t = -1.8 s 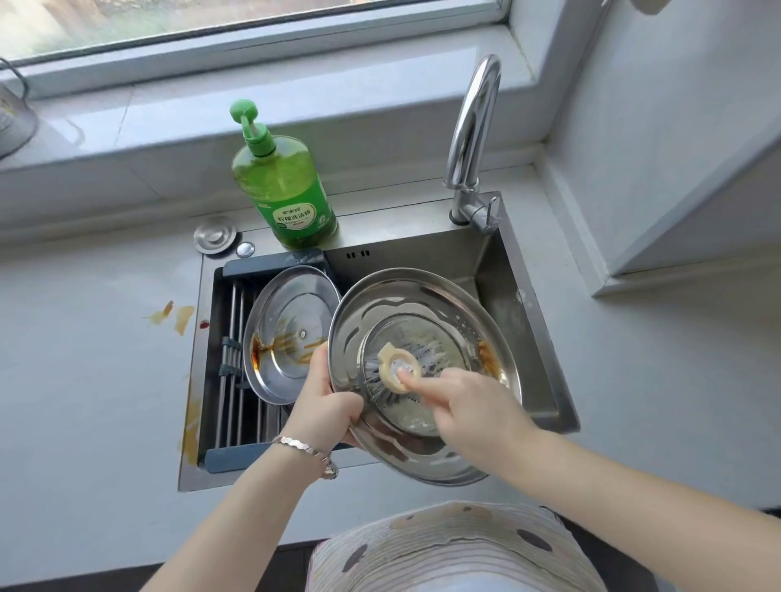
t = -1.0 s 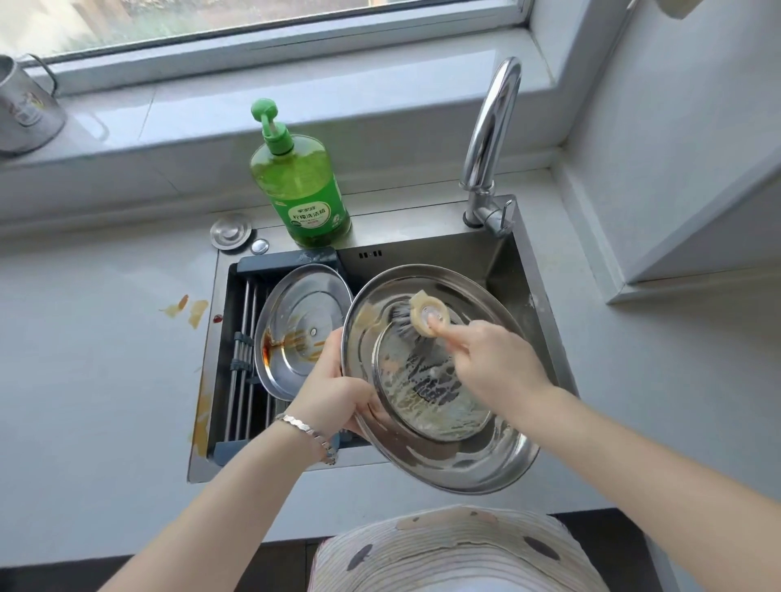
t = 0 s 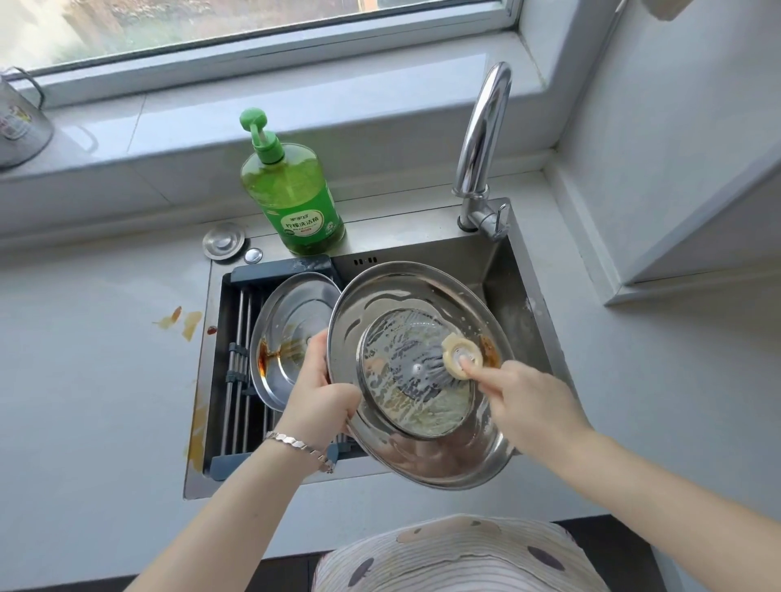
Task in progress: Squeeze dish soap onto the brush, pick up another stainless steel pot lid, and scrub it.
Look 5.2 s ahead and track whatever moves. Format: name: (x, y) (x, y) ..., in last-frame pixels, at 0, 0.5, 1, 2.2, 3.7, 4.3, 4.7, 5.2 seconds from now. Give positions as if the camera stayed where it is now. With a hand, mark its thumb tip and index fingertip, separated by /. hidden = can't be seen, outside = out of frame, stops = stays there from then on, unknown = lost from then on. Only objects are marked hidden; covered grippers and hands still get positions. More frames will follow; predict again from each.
large stainless steel pot lid: (420, 372) (426, 383) (407, 396) (402, 389) (387, 320) (453, 404) (442, 388) (436, 399)
beige long-handled dish brush: (460, 356) (448, 292) (435, 318) (461, 350) (505, 302) (464, 244) (436, 291) (415, 308)
left hand: (363, 403)/(361, 342) (360, 410)/(368, 341) (341, 425)/(356, 343) (343, 406)/(345, 324) (367, 379)/(339, 339) (377, 333)/(396, 309) (361, 383)/(387, 335) (352, 395)/(382, 342)
right hand: (479, 369)/(450, 345) (480, 344)/(452, 314) (469, 357)/(434, 333) (490, 356)/(456, 337) (467, 345)/(471, 340) (484, 308)/(488, 297) (455, 302)/(452, 258) (425, 321)/(419, 283)

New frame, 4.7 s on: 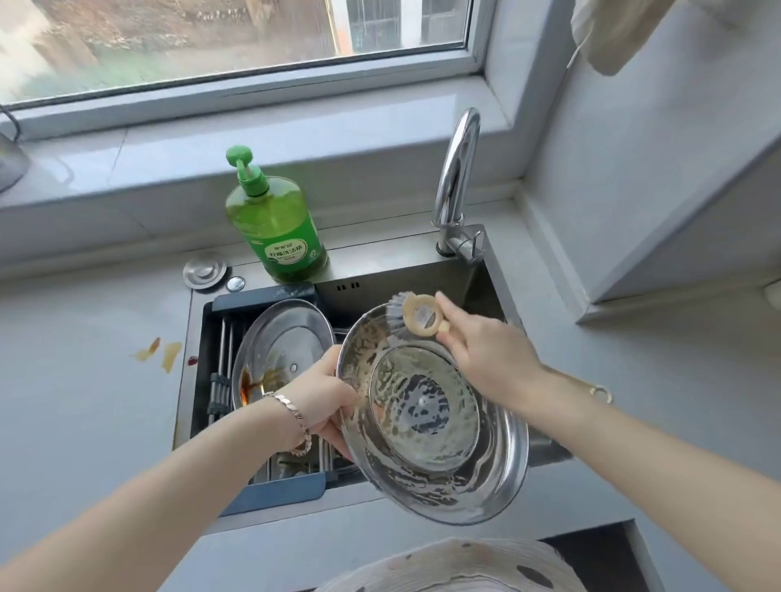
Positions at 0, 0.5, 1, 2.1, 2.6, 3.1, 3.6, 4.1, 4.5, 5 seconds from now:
large stainless steel pot lid: (428, 409) (423, 421) (416, 440) (382, 426) (403, 437) (384, 434) (350, 362) (365, 320) (363, 314) (358, 323)
beige long-handled dish brush: (419, 315) (399, 332) (371, 363) (439, 394) (422, 356) (432, 392) (416, 362) (426, 348) (400, 381) (352, 412)
left hand: (349, 408)/(374, 360) (341, 420)/(369, 366) (337, 432)/(361, 374) (327, 426)/(339, 353) (334, 437)/(350, 370) (335, 429)/(342, 357) (289, 319)/(295, 286) (294, 293)/(312, 276) (287, 300)/(303, 284) (273, 303)/(284, 298)
right hand: (437, 325)/(432, 284) (409, 344)/(403, 308) (391, 368)/(382, 330) (453, 378)/(432, 352) (461, 385)/(435, 347) (455, 377)/(418, 348) (439, 356)/(417, 322) (445, 341)/(431, 313) (416, 378)/(403, 350) (368, 421)/(358, 394)

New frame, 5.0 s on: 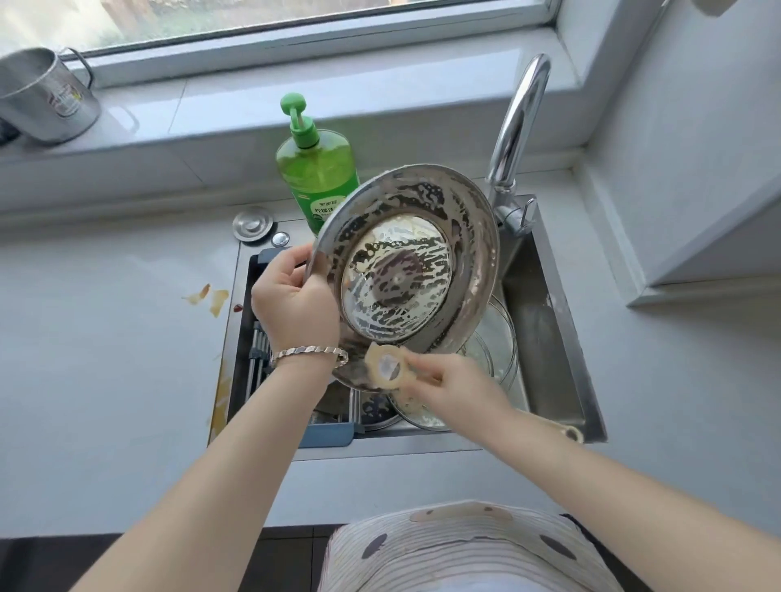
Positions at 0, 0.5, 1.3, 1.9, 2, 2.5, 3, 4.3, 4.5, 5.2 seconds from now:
large stainless steel pot lid: (402, 276) (361, 279) (380, 309) (458, 335) (468, 328) (452, 305) (434, 339) (411, 348) (398, 327) (384, 334)
beige long-handled dish brush: (387, 366) (402, 366) (479, 314) (567, 309) (574, 303) (520, 266) (479, 280) (429, 291) (411, 359) (406, 339)
left hand: (320, 249)/(331, 244) (274, 281)/(277, 284) (298, 321)/(288, 316) (412, 332)/(384, 290) (477, 382)/(463, 346) (462, 337)/(450, 351) (449, 345)/(440, 351) (356, 264)/(379, 298) (357, 269)/(374, 310) (354, 270)/(366, 320)
right hand: (401, 375)/(394, 350) (415, 378)/(398, 355) (489, 330)/(489, 308) (526, 365)/(538, 354) (529, 358)/(540, 353) (515, 285)/(545, 241) (496, 301)/(479, 255) (449, 320)/(429, 276) (440, 387)/(400, 357) (431, 352)/(395, 313)

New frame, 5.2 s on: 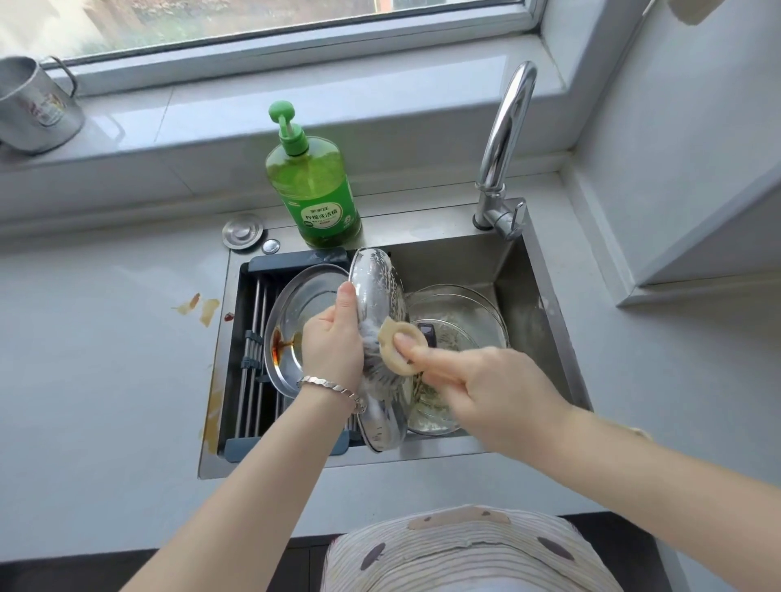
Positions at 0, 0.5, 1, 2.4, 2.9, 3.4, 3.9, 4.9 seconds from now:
large stainless steel pot lid: (378, 342) (393, 362) (362, 355) (354, 295) (348, 297) (364, 326) (367, 347) (394, 363)
beige long-handled dish brush: (400, 347) (422, 308) (406, 353) (395, 339) (400, 352) (420, 347) (489, 335) (488, 294)
left hand: (347, 278)/(360, 328) (339, 284)/(334, 339) (317, 287)/(316, 343) (285, 259)/(319, 293) (268, 254)/(303, 286) (305, 248)/(323, 294) (293, 263)/(316, 307) (391, 354)/(386, 341)
right hand: (426, 359)/(388, 321) (429, 329)/(415, 291) (410, 372)/(398, 335) (431, 376)/(388, 338) (424, 388)/(395, 340) (438, 371)/(426, 330) (476, 356)/(485, 339) (499, 311)/(495, 283)

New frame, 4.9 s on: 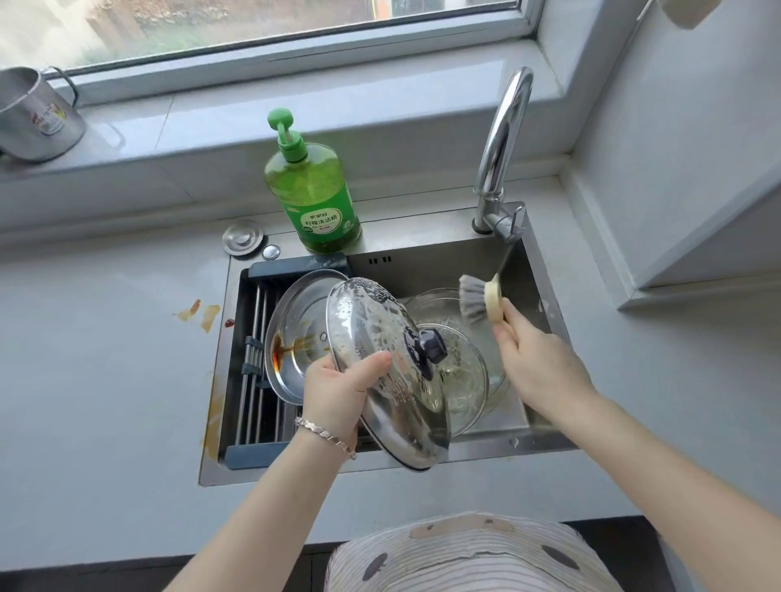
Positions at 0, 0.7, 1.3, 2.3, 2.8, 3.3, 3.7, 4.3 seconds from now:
large stainless steel pot lid: (393, 369) (385, 352) (377, 352) (378, 360) (362, 336) (355, 334) (374, 343) (364, 332)
beige long-handled dish brush: (487, 299) (460, 341) (463, 325) (405, 329) (379, 345) (417, 391) (414, 346) (428, 346)
left hand: (390, 359)/(385, 347) (389, 353)/(393, 336) (364, 321)/(354, 324) (359, 305)/(360, 330) (351, 304)/(373, 323) (330, 293)/(329, 312) (345, 296)/(347, 312) (338, 283)/(338, 300)
right hand: (498, 316)/(494, 288) (477, 355)/(463, 324) (477, 349)/(466, 318) (422, 345)/(394, 316) (411, 387)/(375, 363) (449, 416)/(410, 380) (431, 374)/(409, 346) (451, 372)/(430, 340)

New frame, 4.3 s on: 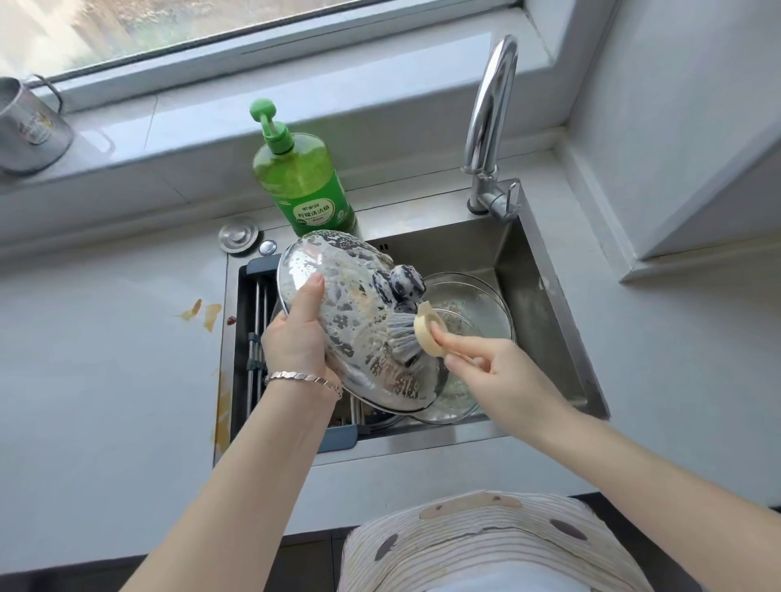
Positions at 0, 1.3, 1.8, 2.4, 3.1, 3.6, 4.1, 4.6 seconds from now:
large stainless steel pot lid: (360, 320) (343, 299) (359, 322) (398, 360) (405, 332) (385, 326) (370, 321) (335, 287)
beige long-handled dish brush: (425, 330) (461, 313) (440, 333) (456, 275) (476, 252) (455, 323) (419, 329) (426, 329)
left hand: (329, 272)/(332, 289) (281, 263)/(300, 266) (312, 276)/(332, 282) (375, 285)/(386, 300) (393, 327)/(385, 316) (376, 307)/(365, 299) (369, 301)/(359, 294) (325, 260)/(314, 276)
right hand: (449, 354)/(426, 323) (470, 330)/(456, 300) (459, 355)/(437, 329) (418, 327)/(436, 320) (447, 259)/(445, 287) (472, 341)/(441, 312) (440, 350)/(411, 325) (445, 350)/(410, 319)

